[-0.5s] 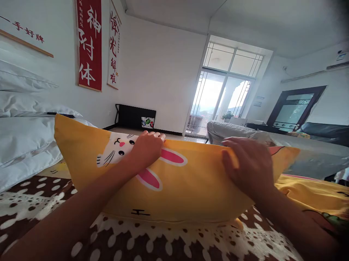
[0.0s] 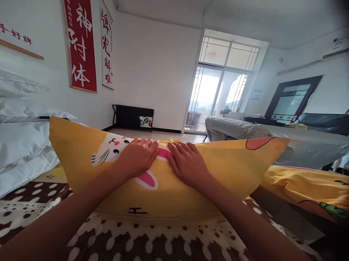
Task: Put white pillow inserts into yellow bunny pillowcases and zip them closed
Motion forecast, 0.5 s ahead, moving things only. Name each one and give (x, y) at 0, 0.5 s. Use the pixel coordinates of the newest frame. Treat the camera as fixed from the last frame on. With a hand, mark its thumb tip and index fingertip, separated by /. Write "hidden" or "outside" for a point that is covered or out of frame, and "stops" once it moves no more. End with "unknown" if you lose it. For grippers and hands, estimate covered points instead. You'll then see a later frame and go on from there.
left hand: (157, 151)/(157, 145) (109, 140)/(101, 147)
right hand: (168, 156)/(166, 147) (212, 148)/(214, 154)

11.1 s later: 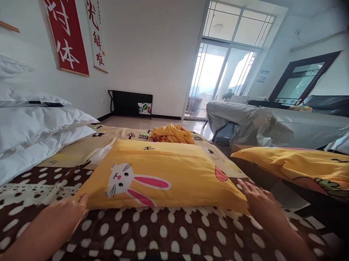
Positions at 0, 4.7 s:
pillow in yellow bunny pillowcase: (162, 174) (159, 181)
left hand: (83, 212)/(89, 205) (98, 166)/(102, 160)
right hand: (250, 196)/(236, 183) (218, 169)/(215, 167)

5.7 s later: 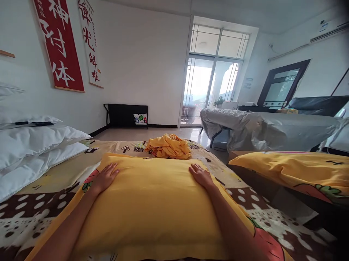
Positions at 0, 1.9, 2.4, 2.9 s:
pillow in yellow bunny pillowcase: (154, 203) (161, 205) (152, 205) (155, 204)
left hand: (116, 171)/(115, 165) (135, 179)/(134, 169) (74, 218)/(80, 200) unknown
right hand: (190, 167)/(191, 165) (201, 182)/(201, 174) (221, 198)/(219, 189) (230, 207)/(227, 195)

